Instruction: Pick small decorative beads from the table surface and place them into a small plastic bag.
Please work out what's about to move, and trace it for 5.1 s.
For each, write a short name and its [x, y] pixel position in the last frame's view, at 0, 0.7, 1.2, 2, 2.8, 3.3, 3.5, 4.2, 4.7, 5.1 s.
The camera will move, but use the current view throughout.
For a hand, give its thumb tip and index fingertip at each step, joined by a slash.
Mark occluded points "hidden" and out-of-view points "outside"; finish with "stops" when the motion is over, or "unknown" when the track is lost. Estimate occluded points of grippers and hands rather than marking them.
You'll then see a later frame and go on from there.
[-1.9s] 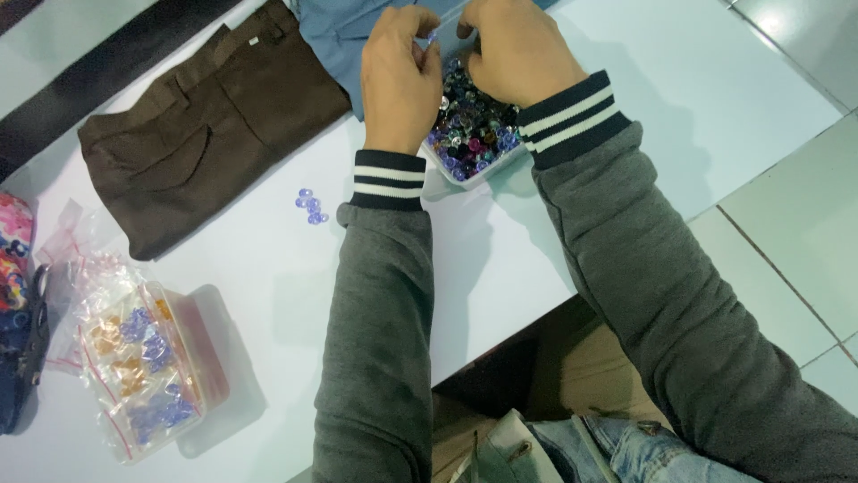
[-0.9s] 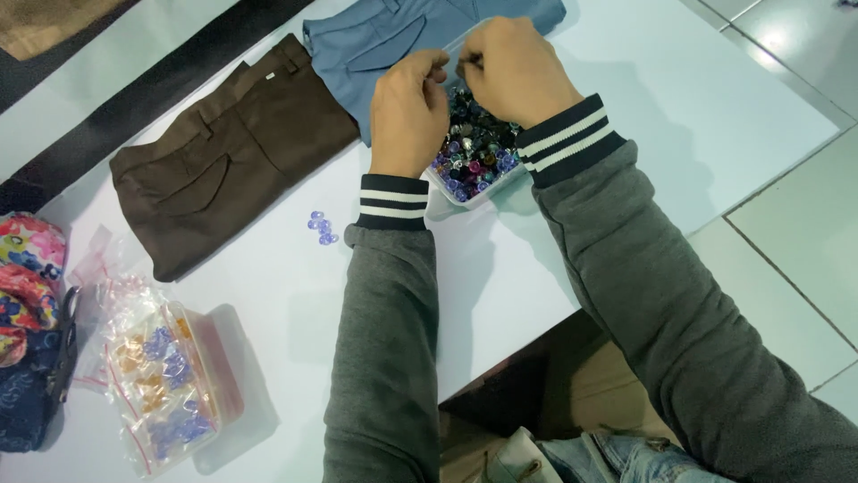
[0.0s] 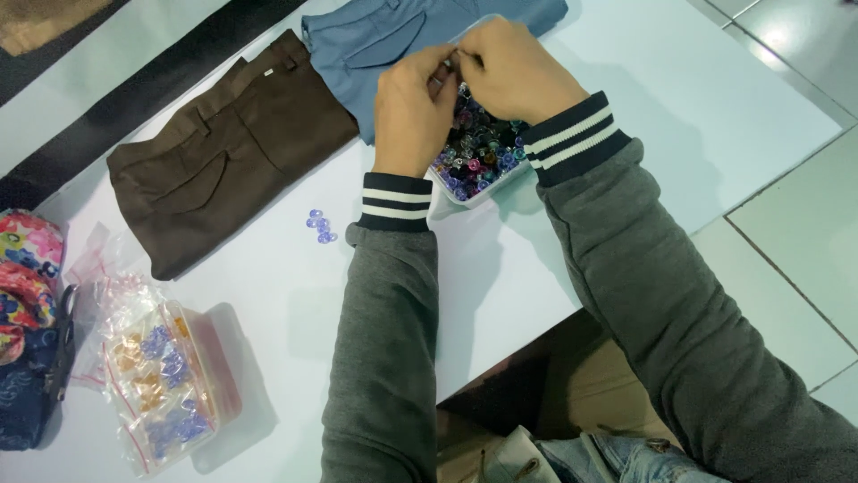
translucent purple bead: [449, 62] [446, 73] [444, 73] [445, 77] [449, 78] [398, 153] [379, 181] [318, 272] [330, 268] [331, 271]
translucent purple bead: hidden hidden hidden hidden hidden hidden hidden [335, 251] [336, 264] [337, 268]
left hand: [444, 75]/[465, 62] [444, 85]/[443, 76] [439, 87]/[440, 78] [444, 87]/[442, 77] [441, 90]/[440, 82] [432, 87]/[437, 60] [428, 75]/[421, 71] [323, 276]/[313, 274] [332, 275]/[329, 267] [312, 278]/[308, 258]
right hand: [456, 52]/[490, 80] [483, 57]/[466, 66] [486, 89]/[482, 107] [478, 63]/[480, 72] [466, 64]/[466, 70] [452, 65]/[445, 52] unknown

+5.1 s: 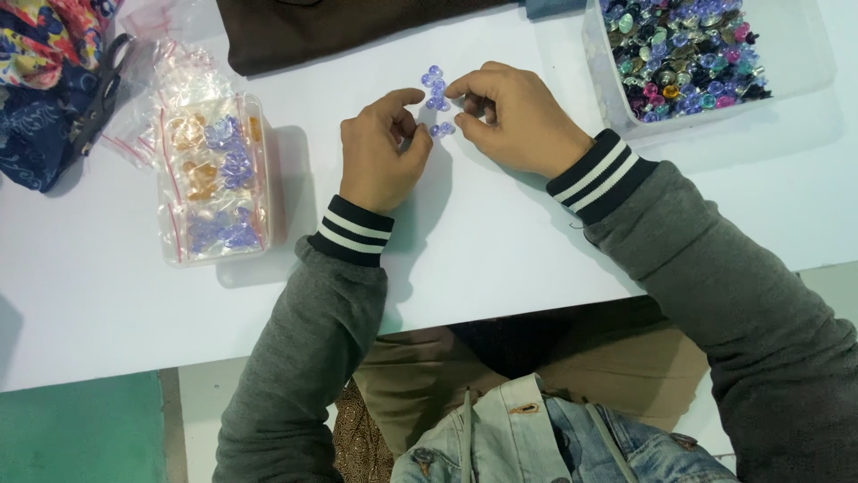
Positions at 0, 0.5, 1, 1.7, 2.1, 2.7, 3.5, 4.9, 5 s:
cluster of purple beads: [436, 89] [436, 90] [433, 95] [433, 95] [433, 95] [423, 109] [428, 104] stops
left hand: [422, 128]/[426, 103] [421, 125]/[429, 97] [415, 112]/[416, 72] [398, 117]/[412, 86] [393, 122]/[405, 72] [392, 125]/[404, 86] [401, 115]/[407, 90] [405, 108]/[407, 85] [407, 108]/[408, 80]
right hand: [457, 117]/[445, 99] [461, 106]/[442, 79] [464, 108]/[441, 62] [456, 146]/[446, 71] [441, 148]/[438, 81] [427, 152]/[427, 86] [434, 141]/[440, 92] stops

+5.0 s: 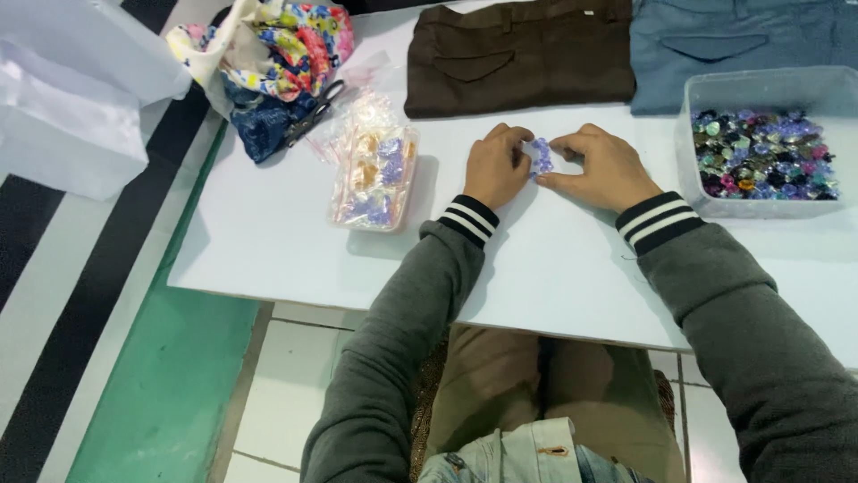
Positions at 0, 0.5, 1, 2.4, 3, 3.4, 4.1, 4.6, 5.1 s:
small clear zip bag: hidden hidden hidden [278, 48] [571, 85] [571, 90] [543, 84] [533, 84] [529, 83]
left hand: [525, 157]/[531, 138] [467, 129]/[481, 93] [337, 145]/[311, 130] [277, 66]/[262, 57] [545, 97]/[549, 98] [541, 106]/[547, 107] [539, 103]/[536, 105] [540, 108]/[542, 103] [544, 110]/[545, 109]
right hand: [539, 179]/[555, 149] [542, 173]/[559, 138] [540, 158]/[551, 138] [558, 149]/[563, 128] [573, 105]/[577, 94] [578, 94]/[573, 93] [532, 127]/[538, 98] [541, 118]/[542, 95] [547, 116]/[544, 98]

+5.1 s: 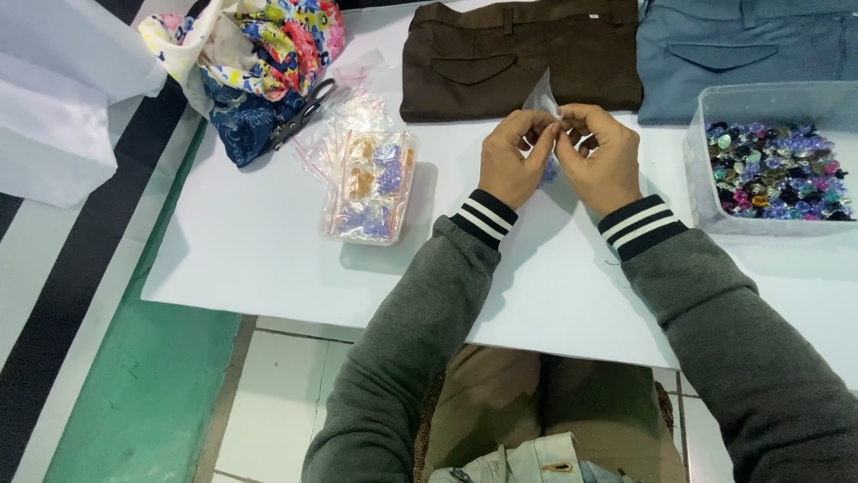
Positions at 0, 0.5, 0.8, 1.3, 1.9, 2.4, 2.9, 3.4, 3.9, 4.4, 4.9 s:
small clear zip bag: [542, 98] [551, 107] [557, 103] [554, 105] [569, 103] [585, 94] [571, 106] [564, 106] [577, 130] [566, 143] [517, 126]
left hand: [557, 126]/[558, 126] [558, 127]/[555, 129] [569, 126]/[561, 136] [561, 129]/[557, 134] [563, 130]/[560, 138] [561, 135]/[561, 114] [551, 136]/[566, 111] [556, 125]/[559, 110] [581, 152]/[586, 103] [578, 157]/[577, 118] [536, 133]/[528, 100]
right hand: [559, 132]/[556, 114] [554, 145]/[561, 109] [570, 139]/[567, 106] [569, 132]/[573, 108] [576, 126]/[578, 109] [579, 130]/[572, 112] [585, 122]/[581, 109] [567, 133]/[563, 117] [581, 121]/[576, 132] [573, 131]/[568, 134] [577, 162]/[539, 139]

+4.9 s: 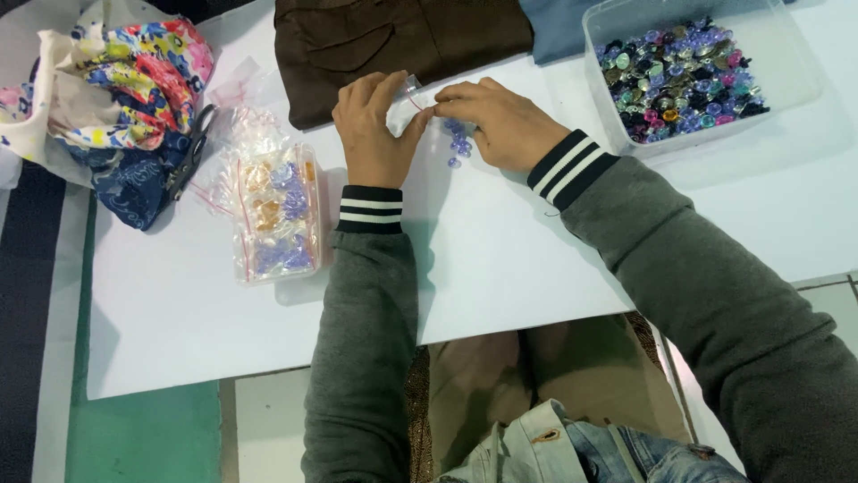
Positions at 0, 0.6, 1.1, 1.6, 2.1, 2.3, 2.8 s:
small clear zip bag: [406, 105] [413, 110] [430, 107] [409, 104] [414, 100] stops
translucent purple bead: [452, 125] [450, 130] [452, 87] hidden hidden hidden hidden
left hand: [428, 106]/[406, 74] [436, 111]/[412, 81] [450, 119]/[427, 88] [433, 105]/[408, 78] stops
right hand: [480, 125]/[434, 111] [459, 131]/[449, 129] [455, 94]/[448, 85] [479, 122]/[433, 121] [461, 137]/[449, 132] [460, 135]/[450, 125] [457, 145]/[447, 139]

